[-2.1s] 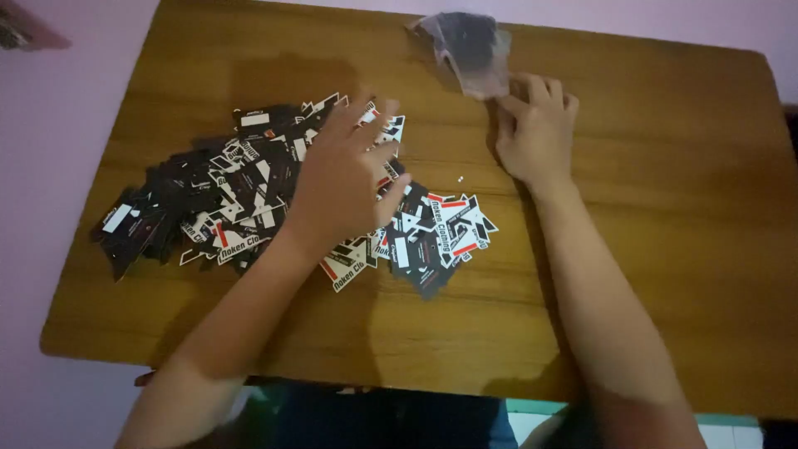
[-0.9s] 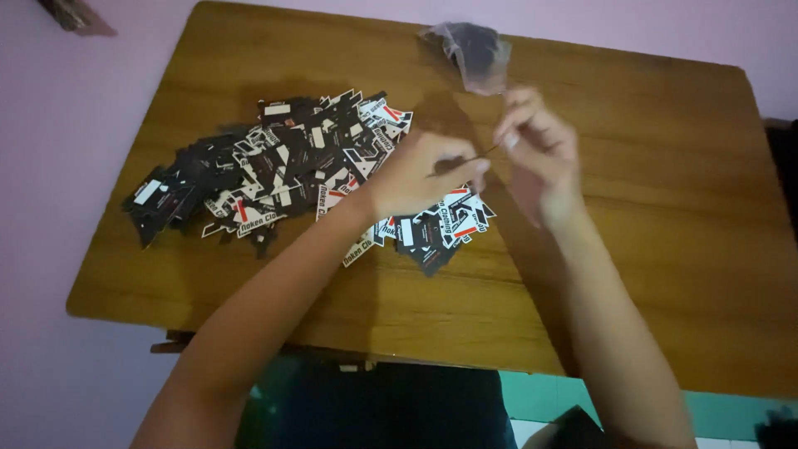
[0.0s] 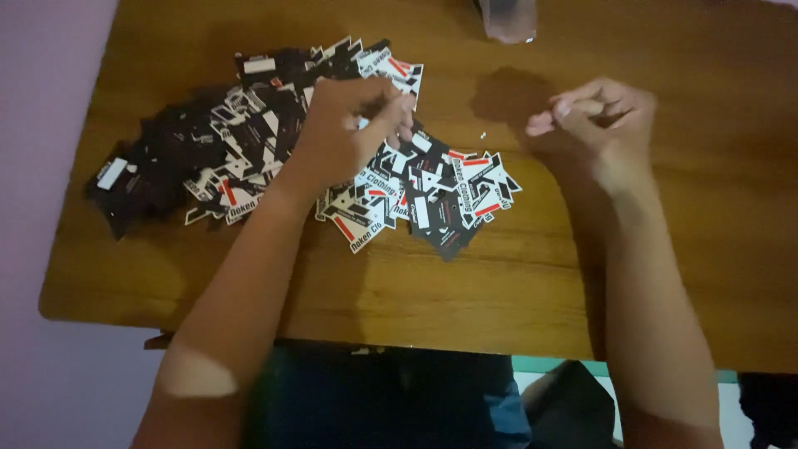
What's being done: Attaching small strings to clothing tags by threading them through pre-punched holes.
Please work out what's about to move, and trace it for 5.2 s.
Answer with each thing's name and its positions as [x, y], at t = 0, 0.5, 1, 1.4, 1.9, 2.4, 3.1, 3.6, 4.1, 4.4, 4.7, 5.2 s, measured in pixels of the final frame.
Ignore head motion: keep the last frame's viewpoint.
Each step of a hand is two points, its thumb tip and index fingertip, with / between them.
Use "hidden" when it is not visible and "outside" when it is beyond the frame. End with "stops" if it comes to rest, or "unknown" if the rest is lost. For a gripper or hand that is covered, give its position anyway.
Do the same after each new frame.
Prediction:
thin black string with plastic lock: [421, 125] [435, 129] [443, 138] [443, 139] [463, 140] [453, 142] [450, 148] [488, 132] [504, 148] [524, 143] [573, 143] [550, 155]
white, black and red clothing tag: [476, 187] [476, 187] [476, 187] [476, 187] [476, 187] [476, 187] [476, 187] [476, 187] [476, 187] [476, 187] [476, 187] [470, 168]
tiny white paper scrap: [483, 135] [483, 135] [497, 131] [497, 130] hidden hidden [766, 76] stops
left hand: [406, 102]/[408, 132] [424, 112]/[416, 151] [426, 120]/[419, 144] [425, 116]/[419, 145] [437, 125]/[430, 157] [433, 127]/[448, 133] [438, 141]/[448, 139] [434, 135]/[435, 129] [464, 159]/[456, 167] [486, 160]/[481, 162] [487, 201]/[474, 158] [473, 183]/[460, 127]
right hand: [546, 105]/[555, 113] [525, 128]/[489, 128] [533, 127]/[495, 125] [547, 133]/[495, 123] [653, 97]/[647, 65] [657, 91]/[750, 46] [443, 158]/[444, 105] [558, 97]/[552, 105] [618, 99]/[610, 128] [622, 93]/[616, 116] [601, 81]/[603, 113] [566, 88]/[556, 124]

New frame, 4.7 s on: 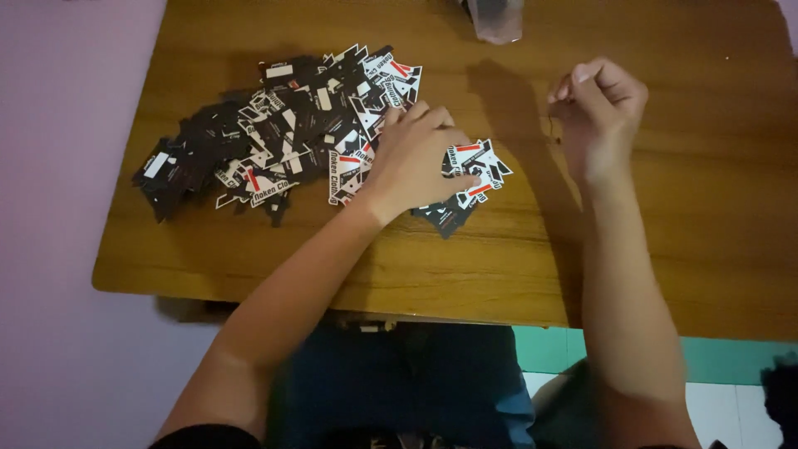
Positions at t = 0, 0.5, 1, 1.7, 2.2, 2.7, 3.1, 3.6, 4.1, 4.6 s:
thin black string with plastic lock: [552, 125] [533, 136] [511, 116] [489, 125] [487, 126] [487, 126] [482, 122] stops
white, black and red clothing tag: [474, 167] [465, 154] [461, 145] [453, 124] [455, 128] [455, 130] [458, 129] [468, 129] [466, 135] [446, 134]
left hand: [480, 182]/[468, 145] [468, 166]/[454, 117] [464, 156]/[460, 122] [450, 122]/[460, 110] [457, 124]/[469, 116] [461, 127]/[469, 123] [456, 124]/[451, 94] [459, 124]/[466, 118] [483, 165]/[474, 123] [456, 140]/[464, 119]
right hand: [572, 69]/[576, 97] [542, 77]/[536, 109] [506, 100]/[500, 98] [485, 120]/[488, 110] [481, 126]/[478, 117] [481, 124]/[475, 120] [473, 123]/[467, 118] [470, 131]/[466, 125] [482, 139]/[473, 128] [479, 123]/[481, 127]

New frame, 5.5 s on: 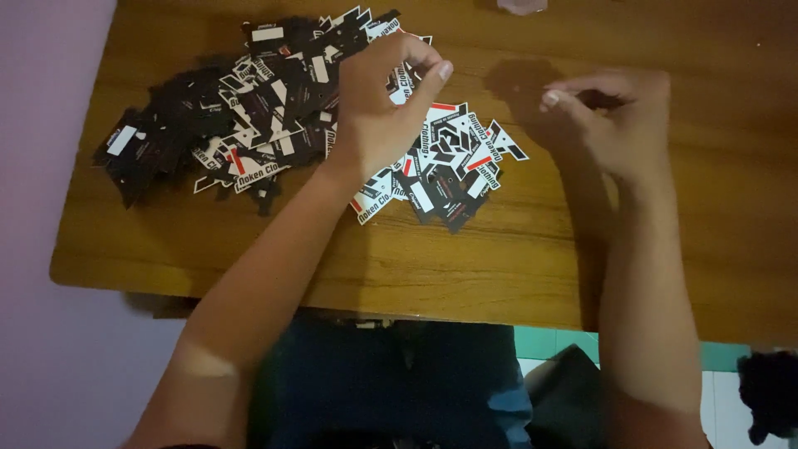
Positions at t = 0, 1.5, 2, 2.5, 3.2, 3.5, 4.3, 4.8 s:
thin black string with plastic lock: [501, 82] [512, 105] [512, 102] [516, 85] [514, 88] [518, 88] [501, 95] [486, 105]
white, black and red clothing tag: [445, 133] [445, 133] [452, 112] [471, 93] [485, 118] [487, 122] [434, 96] [456, 116]
left hand: [444, 64]/[437, 74] [473, 164]/[462, 75] [465, 144]/[477, 98] [465, 79]/[474, 46] [474, 111]/[478, 111] [472, 118]/[474, 103] [413, 36]/[487, 63] [424, 72]/[482, 93]
right hand: [544, 90]/[548, 89] [512, 86]/[513, 100] [514, 83]/[519, 95] [519, 73]/[518, 86] [519, 76]/[520, 84] [518, 79]/[524, 91] [507, 87]/[507, 90] [485, 97]/[485, 102]

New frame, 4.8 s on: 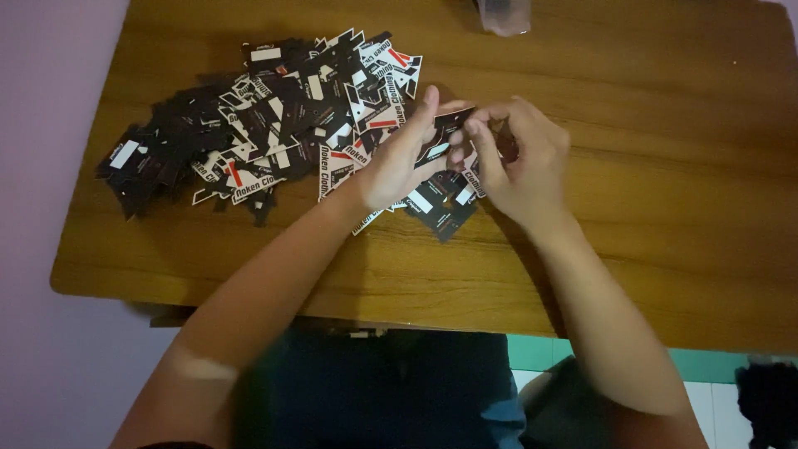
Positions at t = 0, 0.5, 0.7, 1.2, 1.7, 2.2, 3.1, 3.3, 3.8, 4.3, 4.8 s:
thin black string with plastic lock: [471, 123] [468, 123] [467, 123] [479, 119] [478, 115] [466, 121] [483, 93] [492, 96] [479, 90] [475, 109] [481, 110]
white, black and red clothing tag: [444, 133] [445, 137] [446, 136] [466, 129] [470, 125] [460, 121] [452, 88] [441, 105] [424, 118] [438, 128] [436, 141]
left hand: [414, 92]/[470, 111] [433, 102]/[473, 113] [440, 106]/[475, 110] [465, 119]/[454, 82] [466, 114]/[463, 114] [454, 109]/[455, 106] [403, 60]/[418, 69] [401, 63]/[417, 67] [431, 82]/[440, 67] [444, 106]/[453, 78] [460, 115]/[460, 104]
right hand: [471, 116]/[471, 121] [471, 118]/[471, 122] [468, 114]/[469, 120] [475, 120]/[474, 122] [474, 116]/[478, 121] [470, 124]/[471, 126] [525, 103]/[530, 104] [548, 111]/[548, 104] [510, 104]/[510, 94] [476, 115]/[474, 107] [490, 111]/[480, 102]

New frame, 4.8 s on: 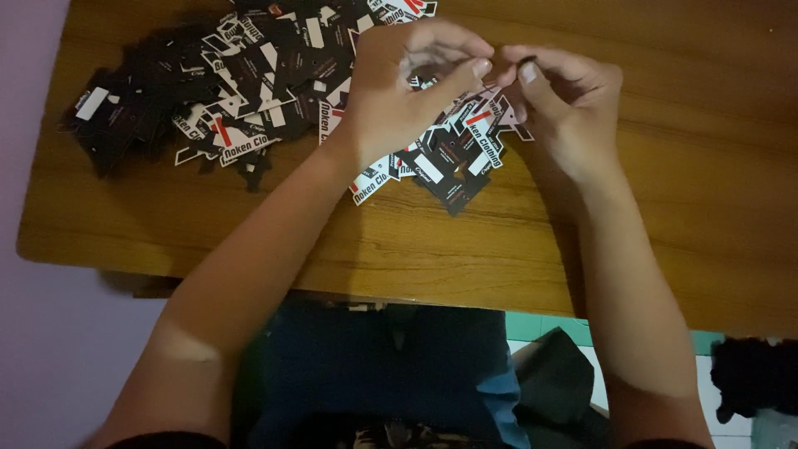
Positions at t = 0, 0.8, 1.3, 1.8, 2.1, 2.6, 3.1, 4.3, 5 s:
thin black string with plastic lock: [511, 65] [505, 82] [503, 78] [508, 80] [515, 87] [513, 95] [518, 79] [499, 95] [526, 76]
left hand: [488, 69]/[491, 54] [496, 84]/[499, 74] [494, 79]/[497, 74] [500, 76]/[500, 70] [512, 88]/[510, 75] [505, 106]/[496, 16] [510, 103]/[510, 103] [464, 50]/[471, 82] [481, 63]/[498, 75]
right hand: [519, 66]/[507, 55] [503, 84]/[504, 77] [499, 82]/[502, 77] [486, 93]/[491, 89] [495, 90]/[497, 87] [492, 98]/[499, 99] [533, 63]/[534, 67] [501, 99]/[500, 83] [543, 69]/[546, 84]

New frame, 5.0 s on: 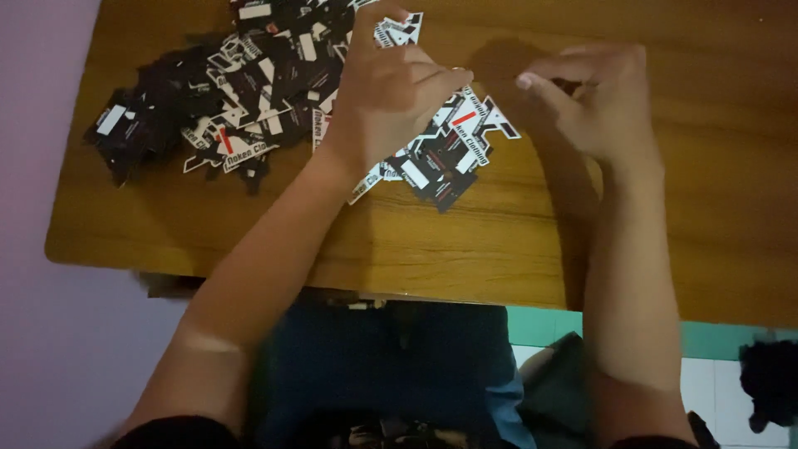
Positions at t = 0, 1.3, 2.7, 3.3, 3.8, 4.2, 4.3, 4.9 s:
thin black string with plastic lock: [505, 79] [660, 41] [671, 9] outside stops
white, black and red clothing tag: [449, 92] [628, 94] [655, 62] [659, 35] stops
left hand: [457, 68]/[472, 79] [617, 174]/[617, 117] [606, 171]/[616, 122] [612, 177]/[641, 108] unknown
right hand: [517, 71]/[522, 85] [625, 27]/[625, 38] [625, 21]/[628, 19] [651, 26]/[654, 8] [630, 32]/[631, 13] [617, 39]/outside [637, 74]/[682, 53] [630, 113]/[689, 89]

